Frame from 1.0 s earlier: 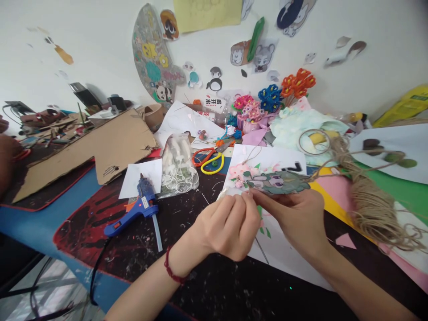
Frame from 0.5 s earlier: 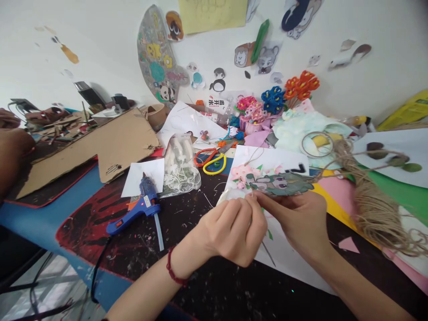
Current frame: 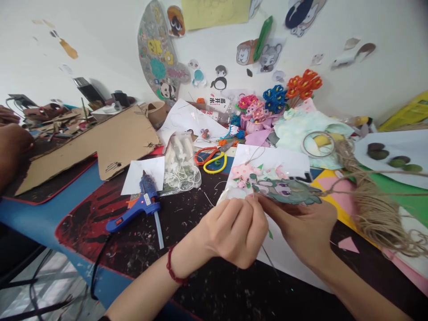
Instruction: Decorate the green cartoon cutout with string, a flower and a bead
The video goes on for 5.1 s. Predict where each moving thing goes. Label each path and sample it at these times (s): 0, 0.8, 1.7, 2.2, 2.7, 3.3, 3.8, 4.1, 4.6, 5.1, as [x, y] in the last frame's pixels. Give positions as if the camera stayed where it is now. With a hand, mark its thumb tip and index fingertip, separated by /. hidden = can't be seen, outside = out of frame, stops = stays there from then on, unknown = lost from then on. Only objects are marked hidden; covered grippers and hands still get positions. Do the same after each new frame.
green cartoon cutout: [286, 190] [285, 179] [284, 179] [287, 180] [292, 182] [293, 182] [292, 180] stops
white string: [269, 259] [265, 261] [236, 271] [234, 267] [254, 271] [246, 268] [240, 265] [235, 259] [236, 256] [241, 263]
left hand: [261, 213]/[258, 203] [255, 209]/[256, 207] [251, 199]/[257, 204] [251, 198]/[256, 207] [257, 209]/[260, 206] [259, 209]/[260, 208] [252, 204]/[260, 199] [252, 200]/[261, 201] [253, 202]/[262, 204] [256, 202]/[263, 204]
right hand: [255, 195]/[257, 199] [255, 193]/[257, 198] [257, 194]/[258, 200] [258, 196]/[257, 199] [259, 196]/[261, 198] [258, 197]/[261, 197] [259, 194]/[262, 196] [258, 194]/[260, 197] [264, 189]/[266, 193] [262, 190]/[264, 194]

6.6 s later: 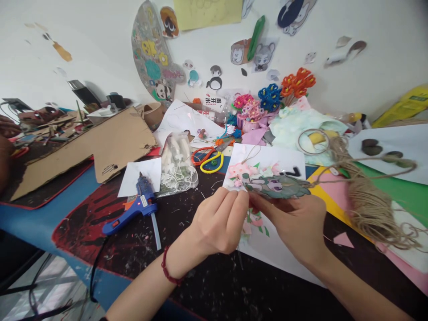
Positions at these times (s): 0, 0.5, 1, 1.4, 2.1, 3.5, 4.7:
green cartoon cutout: [278, 185] [277, 193] [278, 179] [278, 181] [277, 184] [276, 195] [275, 183]
white string: [241, 260] [237, 264] [231, 262] [232, 262] [238, 263] [237, 268] [232, 268]
left hand: [244, 205]/[251, 196] [243, 199]/[250, 202] [242, 200]/[251, 204] stops

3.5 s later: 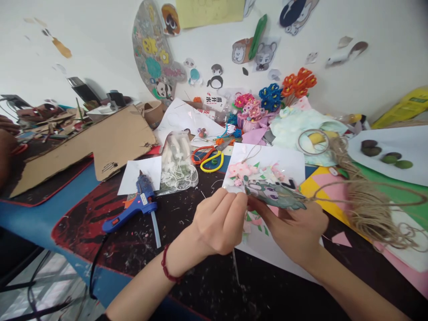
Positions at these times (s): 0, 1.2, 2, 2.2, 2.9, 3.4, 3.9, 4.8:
green cartoon cutout: [276, 194] [275, 182] [275, 181] [275, 181] [275, 191] [276, 192] [277, 192] [277, 185]
white string: [236, 266] [232, 265] [233, 267] [233, 267] [233, 267] [230, 271] stops
right hand: [251, 195]/[249, 199] [247, 195]/[250, 207] stops

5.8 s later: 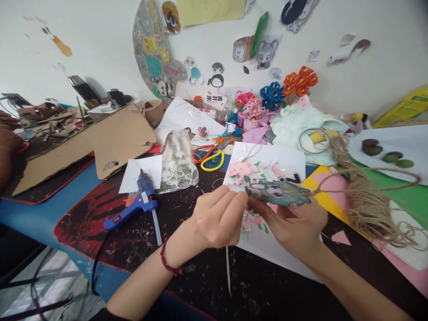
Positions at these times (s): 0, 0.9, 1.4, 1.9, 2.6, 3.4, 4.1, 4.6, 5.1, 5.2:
green cartoon cutout: [278, 192] [279, 179] [279, 179] [276, 185] [283, 176] [281, 179] [286, 163] [280, 165] [281, 168] [282, 168]
white string: [228, 267] [224, 251] [220, 260] [230, 268] [217, 252] [232, 231] [242, 211] [248, 232] [250, 221] [250, 221]
left hand: [240, 202]/[249, 207] [244, 194]/[244, 201] [242, 194]/[244, 205] [240, 198]/[244, 213] [246, 196]/[246, 202] [247, 191]/[249, 191] [241, 187]/[247, 181] [253, 195]/[255, 192] [256, 191]/[250, 197] [257, 193]/[252, 197]
right hand: [250, 198]/[252, 201] [252, 193]/[251, 203] [252, 194]/[252, 205] [250, 196]/[250, 203] [256, 190]/[257, 198] [257, 185]/[257, 189] [260, 177]/[261, 180] [257, 180]/[257, 179] [256, 183]/[257, 184] [256, 183]/[258, 186]

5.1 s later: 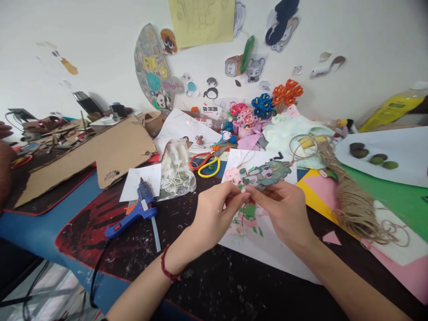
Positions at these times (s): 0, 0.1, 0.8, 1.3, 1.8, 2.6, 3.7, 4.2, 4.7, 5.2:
green cartoon cutout: [268, 173] [269, 173] [265, 179] [266, 180] [266, 184] [266, 185] [267, 190] [266, 190] [266, 192] [266, 196]
white string: [242, 223] [242, 223] [235, 260] [236, 263] [241, 266] [231, 267] [235, 268] [237, 266] [239, 264] [241, 262]
left hand: [247, 195]/[242, 201] [247, 197]/[244, 201] [234, 198]/[238, 198] [233, 200]/[240, 200] [235, 205]/[240, 204] [234, 203]/[240, 203] [235, 204]/[240, 205] stops
right hand: [247, 188]/[248, 189] [247, 188]/[249, 190] [243, 193]/[244, 202] [243, 195]/[244, 204] [242, 198]/[243, 205] [242, 198]/[243, 206] [242, 202]/[242, 205] [242, 201]/[240, 205] [241, 203]/[238, 205] [245, 204]/[239, 208]

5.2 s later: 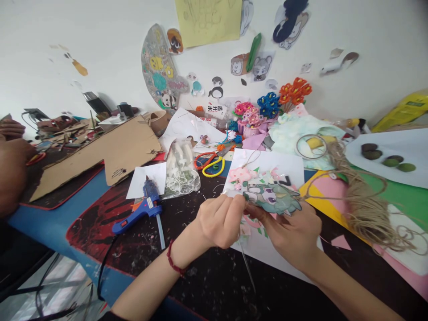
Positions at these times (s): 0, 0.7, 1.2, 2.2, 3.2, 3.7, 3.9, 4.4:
green cartoon cutout: [272, 196] [275, 189] [276, 193] [276, 188] [277, 190] stops
white string: [246, 263] [254, 264] [248, 270] [242, 268] [241, 271] [242, 269] [247, 269] [238, 270]
left hand: [240, 206]/[245, 208] [240, 205]/[245, 212] [238, 209]/[243, 217] [242, 208]/[245, 211] [237, 209]/[243, 212] [238, 209]/[244, 216] [239, 209]/[245, 218] [237, 212]/[242, 215]
right hand: [251, 204]/[245, 208] [250, 202]/[249, 208] [248, 206]/[246, 208] [251, 200]/[253, 211] [250, 201]/[252, 209] [249, 204]/[251, 213] stops

